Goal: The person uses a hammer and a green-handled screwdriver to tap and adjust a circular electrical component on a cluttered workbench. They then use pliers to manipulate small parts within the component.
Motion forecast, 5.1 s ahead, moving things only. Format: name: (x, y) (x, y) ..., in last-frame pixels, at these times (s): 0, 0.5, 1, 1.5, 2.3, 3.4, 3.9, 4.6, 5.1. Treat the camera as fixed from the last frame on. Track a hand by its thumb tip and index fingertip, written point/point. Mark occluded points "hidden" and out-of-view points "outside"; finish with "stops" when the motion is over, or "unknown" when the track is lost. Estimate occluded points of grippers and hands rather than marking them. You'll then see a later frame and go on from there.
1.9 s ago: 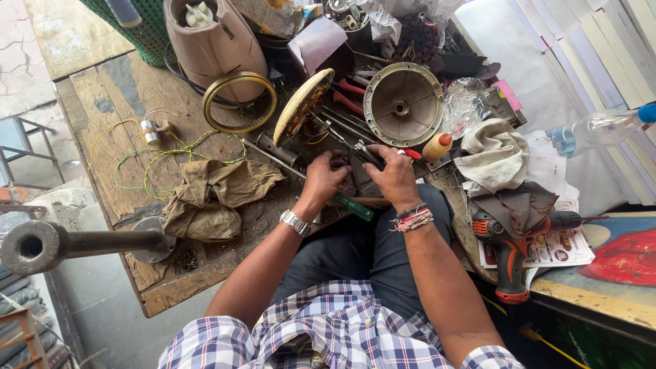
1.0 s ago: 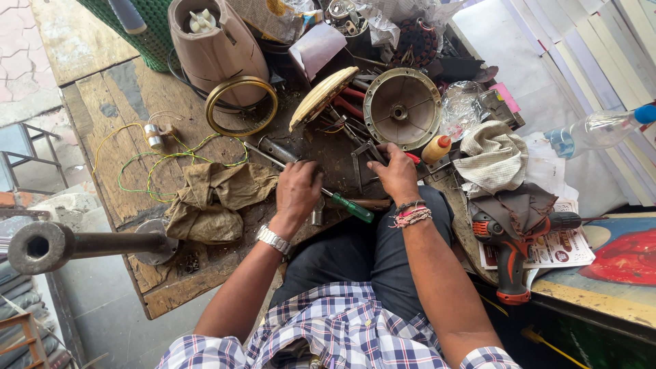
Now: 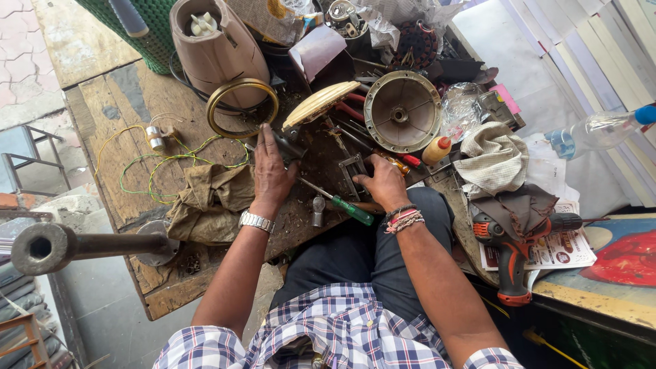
green-handled screwdriver: (316, 188) (316, 188) (316, 188) (321, 190) (410, 104) (190, 197) (229, 191) (450, 97) (448, 91)
ball-peen hammer with wooden handle: (340, 206) (340, 206) (340, 206) (340, 206) (340, 206) (336, 212) (340, 208) (351, 205) (353, 202)
left hand: (295, 165)/(262, 124) (284, 160)/(254, 133) (292, 163)/(274, 131) (295, 191)/(284, 165) (445, 113)/(450, 93) (199, 166)/(196, 160) (249, 216)/(221, 150) (485, 107)/(501, 79) (488, 100)/(500, 64)
right hand: (355, 178)/(366, 164) (353, 180)/(367, 164) (359, 177)/(370, 159) (362, 220)/(359, 203) (383, 196)/(387, 185) (287, 204)/(281, 202) (347, 224)/(343, 208) (353, 211)/(348, 199) (354, 210)/(350, 197)

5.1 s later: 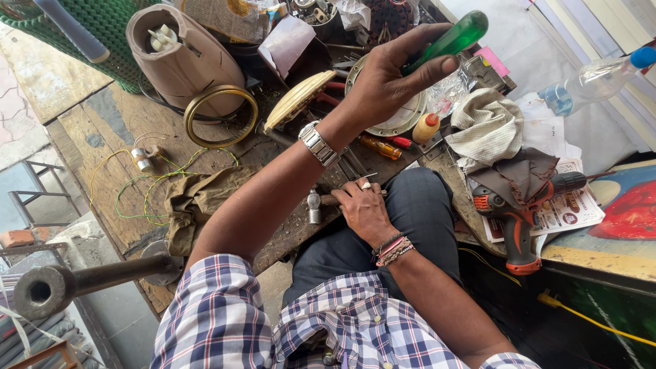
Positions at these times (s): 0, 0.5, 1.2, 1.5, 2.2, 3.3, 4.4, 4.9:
green-handled screwdriver: (405, 72) (401, 72) (419, 71) (430, 63) (432, 71) (397, 88) (333, 139) (327, 132)
ball-peen hammer with wooden handle: (334, 200) (333, 200) (337, 207) (393, 193) (576, 136) (559, 51) (472, 173) (438, 166)
left hand: (448, 74)/(457, 32) (445, 73)/(449, 29) (450, 73)/(446, 53) (445, 69)/(440, 56) (417, 91)/(414, 86) (379, 108)/(390, 86) (330, 146)/(338, 128) (326, 144)/(336, 126)
right hand: (342, 205)/(335, 192) (340, 205)/(334, 193) (345, 216)/(339, 199) (398, 209)/(401, 186) (528, 171)/(545, 145) (548, 124)/(590, 45) (474, 225)/(499, 169) (444, 223)/(451, 166)

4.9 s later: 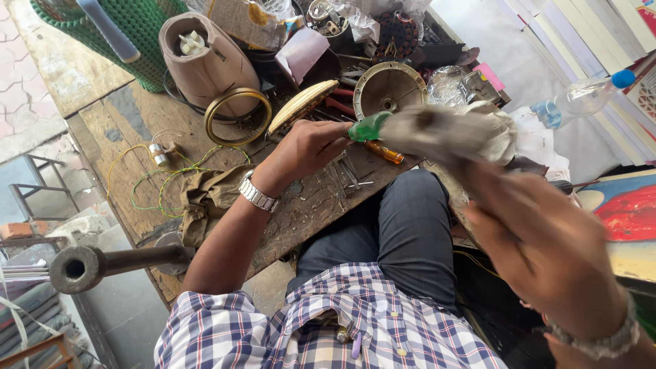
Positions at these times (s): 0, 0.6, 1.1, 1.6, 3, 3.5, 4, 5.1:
green-handled screwdriver: (348, 133) (345, 139) (301, 165) (334, 150) (352, 146) (343, 144) (339, 142) (325, 151)
ball-peen hammer with wooden handle: (459, 159) (495, 164) (442, 175) (475, 195) (528, 189) (515, 166) (519, 159) (435, 149)
left hand: (347, 144)/(357, 127) (343, 150)/(351, 133) (317, 170)/(319, 148) (332, 157)/(341, 143) (347, 158)/(354, 144) (339, 154)/(346, 141) (337, 153)/(346, 138) (328, 158)/(335, 142)
right hand: (463, 211)/(473, 158) (492, 211)/(521, 159) (450, 224)/(465, 176) (472, 247)/(493, 200) (527, 242)/(549, 210) (505, 235)/(546, 187) (484, 215)/(521, 168) (462, 224)/(466, 172)

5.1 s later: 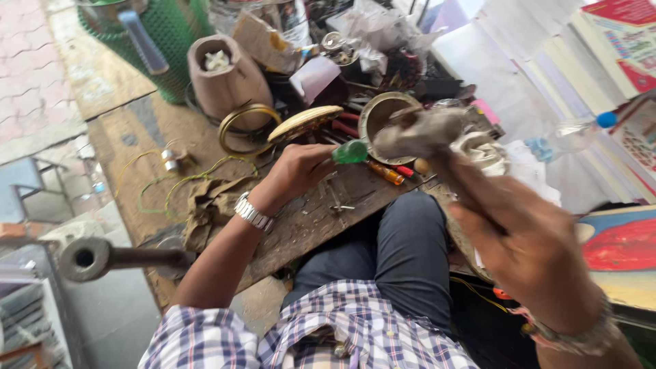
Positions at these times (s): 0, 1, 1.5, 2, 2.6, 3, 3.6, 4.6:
green-handled screwdriver: (336, 155) (336, 152) (332, 152) (328, 151) (316, 121) (309, 127) (307, 128) (314, 132)
ball-peen hammer with wooden handle: (439, 156) (428, 197) (319, 234) (322, 223) (322, 223) (322, 223) (316, 228) (380, 117)
cream circular motor component with shaft: (305, 122) (305, 122) (305, 122) (309, 111) (314, 101) stops
metal bearing puller: (334, 195) (334, 195) (334, 195) (331, 186) (329, 168) (328, 161) (327, 149) (327, 149)
left hand: (338, 162)/(345, 147) (336, 161)/(343, 147) (332, 162)/(340, 146) (328, 161)/(330, 132) (331, 131)/(325, 115) (329, 133)/(324, 119) (327, 134)/(323, 119) (330, 138)/(317, 130)
right hand: (463, 217)/(468, 168) (433, 235)/(435, 201) (338, 240)/(328, 230) (322, 183)/(325, 172) (331, 177)/(333, 182) (331, 180)/(346, 163) (334, 232)/(329, 221) (393, 137)/(391, 123)

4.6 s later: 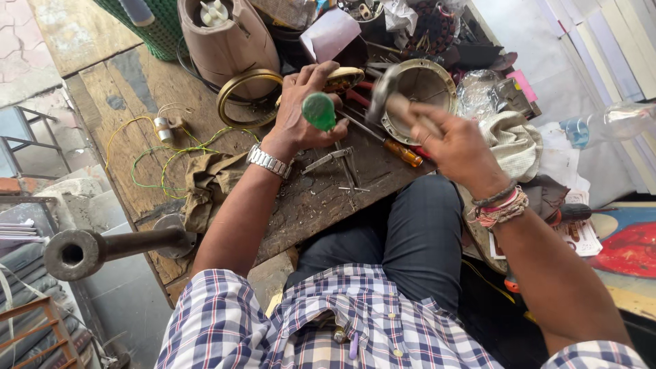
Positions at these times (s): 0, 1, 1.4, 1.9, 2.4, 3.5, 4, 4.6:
green-handled screwdriver: (324, 120) (300, 146) (306, 141) (299, 145) (300, 147) (297, 146) (283, 128) (290, 131)
ball-peen hammer with wooden handle: (400, 107) (384, 136) (377, 144) (376, 146) (370, 155) (394, 135) (401, 117) (392, 146)
cream circular motor component with shaft: (328, 82) (339, 81) (338, 84) (335, 87) (335, 95) stops
left hand: (342, 129)/(327, 117) (337, 137)/(330, 119) (335, 136)/(325, 128) (331, 136)/(323, 128) (332, 144)/(322, 132) (337, 137)/(330, 134) (336, 137)/(326, 136) (341, 136)/(327, 137)
right hand: (414, 133)/(412, 114) (397, 154)/(394, 134) (388, 158)/(387, 138) (390, 156)/(389, 136) (382, 171)/(378, 149) (405, 159)/(403, 138) (417, 151)/(416, 124) (405, 172)/(407, 148)

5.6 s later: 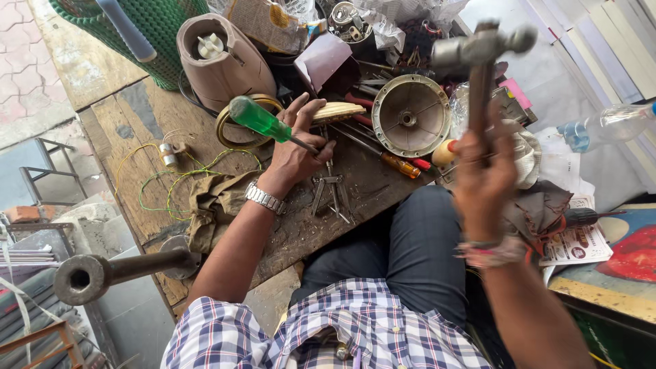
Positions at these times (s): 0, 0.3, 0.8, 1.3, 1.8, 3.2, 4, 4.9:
green-handled screwdriver: (286, 135) (275, 128) (276, 137) (278, 140) (277, 134) (291, 126) (363, 154) (425, 158)
ball-peen hammer with wooden handle: (481, 80) (395, 164) (381, 188) (380, 172) (425, 175) (363, 205) stops
left hand: (331, 151)/(321, 153) (330, 149)/(317, 153) (329, 144)/(317, 148) (332, 148)/(321, 150) (332, 151)/(321, 153) (340, 150)/(324, 151) (318, 168)/(312, 156) (329, 130)/(328, 105)
right hand: (469, 143)/(485, 115) (406, 189)/(408, 169) (392, 195)/(392, 179) (391, 189)/(386, 170) (431, 206)/(436, 186) (374, 196)/(363, 178) (398, 149)/(388, 129) (485, 156)/(503, 136)

